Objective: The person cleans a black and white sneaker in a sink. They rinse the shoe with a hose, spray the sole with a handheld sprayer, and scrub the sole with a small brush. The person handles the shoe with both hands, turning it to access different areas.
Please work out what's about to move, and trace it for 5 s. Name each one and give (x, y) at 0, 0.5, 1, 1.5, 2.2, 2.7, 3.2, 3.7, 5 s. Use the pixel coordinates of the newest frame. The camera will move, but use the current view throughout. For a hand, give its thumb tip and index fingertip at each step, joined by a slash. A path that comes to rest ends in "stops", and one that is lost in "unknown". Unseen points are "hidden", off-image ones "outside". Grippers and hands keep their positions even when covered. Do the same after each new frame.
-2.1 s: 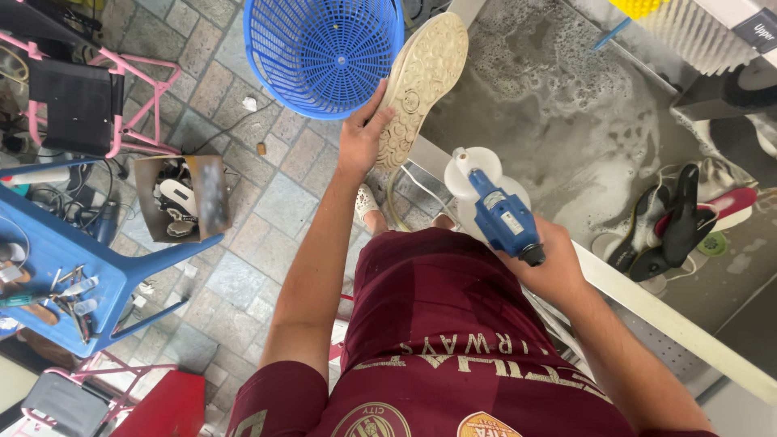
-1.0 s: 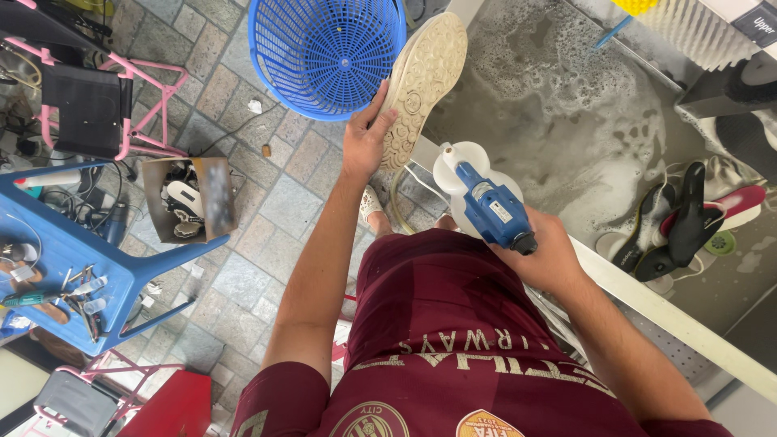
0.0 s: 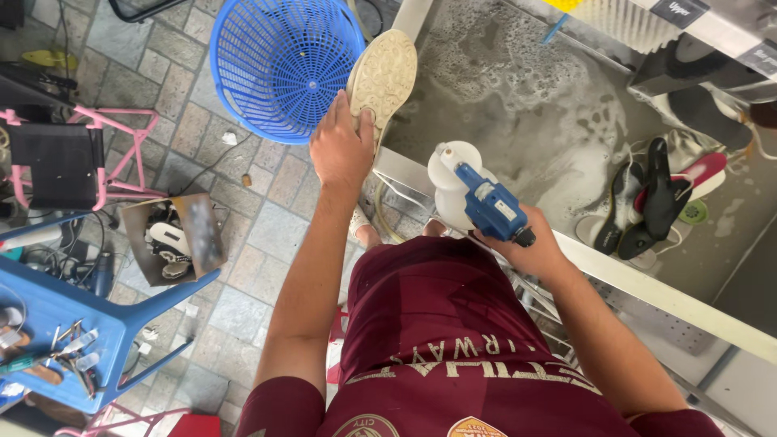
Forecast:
black and white sneaker: (376, 91) (371, 97) (370, 100) (373, 99) (355, 109) (313, 129) (328, 130) (335, 119) (339, 114)
blue spray gun with white bottle: (487, 203) (466, 200) (460, 204) (460, 203) (490, 216) (467, 216) (495, 206) (499, 196) (469, 184)
left hand: (372, 119)/(341, 91) (332, 129)/(336, 108) (327, 129)/(338, 109) (331, 125)/(341, 109) (374, 90)/(307, 16) (312, 124)/(243, 149) (341, 128)/(259, 139) (330, 146)/(328, 87) (344, 153)/(324, 94)
right hand: (478, 236)/(479, 216) (470, 238)/(472, 212) (463, 243)/(463, 216) (464, 242)/(465, 217) (487, 249)/(486, 229) (477, 246)/(474, 224) (486, 236)/(486, 219) (482, 230)/(485, 217) (449, 225)/(455, 214)

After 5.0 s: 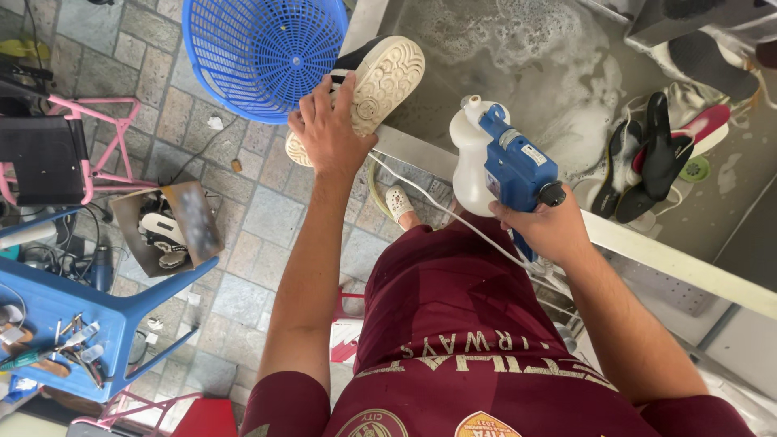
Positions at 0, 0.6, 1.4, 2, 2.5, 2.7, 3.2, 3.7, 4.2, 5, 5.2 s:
blue spray gun with white bottle: (514, 165) (512, 164) (501, 162) (488, 160) (476, 159) (474, 158) (479, 166) (476, 177) (457, 181) stops
left hand: (369, 139)/(349, 76) (370, 142)/(352, 78) (369, 140)/(351, 75) (369, 141)/(351, 76) (368, 141)/(352, 75) (368, 140)/(351, 75) (369, 141)/(353, 75) (370, 152)/(337, 80) stops
right hand: (493, 209)/(498, 197) (495, 207)/(501, 199) (487, 208)/(494, 199) (476, 206)/(478, 192) (468, 205)/(472, 188) (464, 204)/(469, 185) (471, 211)/(481, 200) (471, 220)/(482, 200) (456, 225)/(462, 193) (453, 223)/(459, 192) (451, 223)/(456, 192)

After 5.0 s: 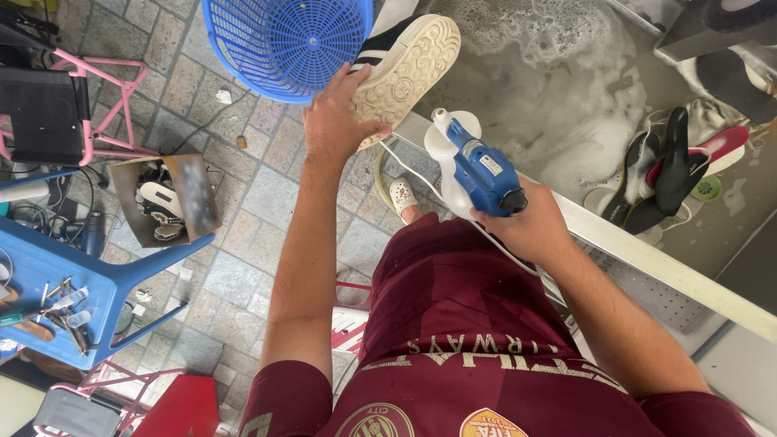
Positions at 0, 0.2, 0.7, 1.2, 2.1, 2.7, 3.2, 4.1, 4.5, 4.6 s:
black and white sneaker: (396, 80) (395, 79) (399, 79) (417, 86) (423, 84) (417, 83) (370, 102) (372, 146) (383, 99) (379, 92)
blue spray gun with white bottle: (481, 171) (478, 172) (471, 176) (488, 182) (495, 190) (497, 187) (494, 196) hidden hidden hidden
left hand: (389, 137)/(366, 67) (386, 137)/(365, 66) (383, 140)/(369, 64) (407, 131)/(384, 73) (430, 127)/(398, 75) (423, 127)/(390, 76) (355, 143)/(347, 119) (367, 193)/(350, 157) (365, 144)/(354, 104) (361, 140)/(353, 98)
right hand: (474, 215)/(483, 184) (472, 216)/(480, 184) (470, 219)/(476, 188) (481, 222)/(493, 195) (487, 234)/(500, 210) (489, 232)/(503, 210) (487, 239)/(489, 215) unknown

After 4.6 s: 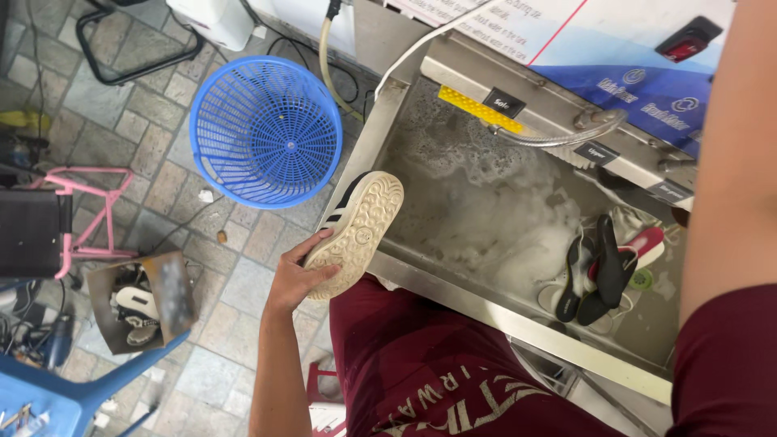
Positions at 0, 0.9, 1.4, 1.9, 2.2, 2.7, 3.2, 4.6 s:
black and white sneaker: (353, 233) (337, 236) (260, 234) (272, 220) (287, 227) (302, 232) stops
small white brush: hidden hidden (516, 213) (436, 223) (399, 227) (356, 223) (353, 220) (342, 231)
left hand: (340, 276)/(331, 238) (311, 267)/(307, 242) (275, 276)/(262, 265) (299, 256)/(289, 223) (295, 272)/(307, 206) (317, 251)/(281, 224) (327, 257)/(281, 229) (328, 254)/(282, 227)
right hand: outside (503, 174)/(507, 168) (491, 218)/(492, 212) (448, 235)/(448, 234) (412, 231)/(414, 233) (373, 238)/(369, 232) (364, 232)/(366, 231) (355, 241)/(355, 241)

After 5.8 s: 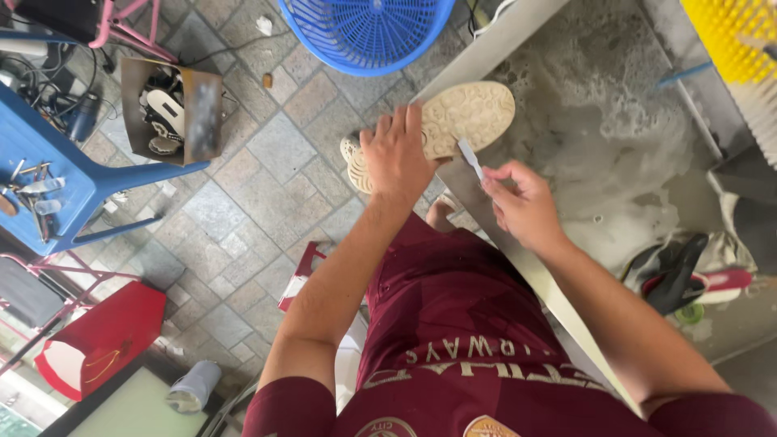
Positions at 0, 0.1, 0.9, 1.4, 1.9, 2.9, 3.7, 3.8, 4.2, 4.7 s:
black and white sneaker: (431, 129) (432, 128) (431, 134) (440, 132) (437, 134) (460, 129) (458, 109) stops
small white brush: (474, 163) (461, 132) (456, 145) (440, 135) (453, 139) hidden (458, 123) (446, 109) (449, 115) (477, 99)
left hand: (449, 159)/(417, 104) (449, 159)/(418, 103) (449, 162)/(415, 108) (442, 153)/(416, 108) (450, 164)/(417, 111) (435, 172)/(418, 124) (441, 146)/(423, 99) (440, 147)/(423, 98) (437, 148)/(421, 100) (440, 142)/(425, 96)
right hand: (481, 172)/(481, 172) (473, 155)/(474, 156) (470, 164)/(468, 165) (450, 157)/(452, 158) (464, 158)/(462, 156) (571, 194)/(575, 195) (469, 138)/(471, 140) (461, 131)/(463, 133) (459, 139)/(460, 138) (488, 85)/(513, 87)

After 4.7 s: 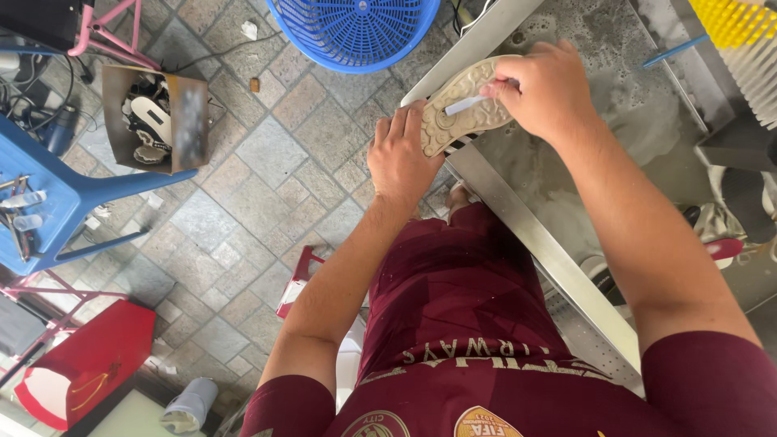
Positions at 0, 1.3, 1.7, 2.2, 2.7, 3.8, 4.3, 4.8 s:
small white brush: (474, 102) (454, 106) (452, 110) (473, 94) (489, 97) (564, 67) (562, 68) (560, 77)
left hand: (438, 147)/(421, 101) (438, 147)/(420, 97) (437, 146)/(420, 96) (438, 145)/(418, 96) (444, 128)/(421, 96) (428, 129)/(431, 123) (424, 107)/(424, 109) (438, 120)/(435, 103)
right hand: (483, 87)/(509, 88) (461, 100)/(483, 92) (462, 100)/(486, 88) (473, 84)/(496, 79) (501, 111)/(498, 97) (509, 83)/(550, 80) (508, 81)/(548, 78) (532, 86)/(547, 89)

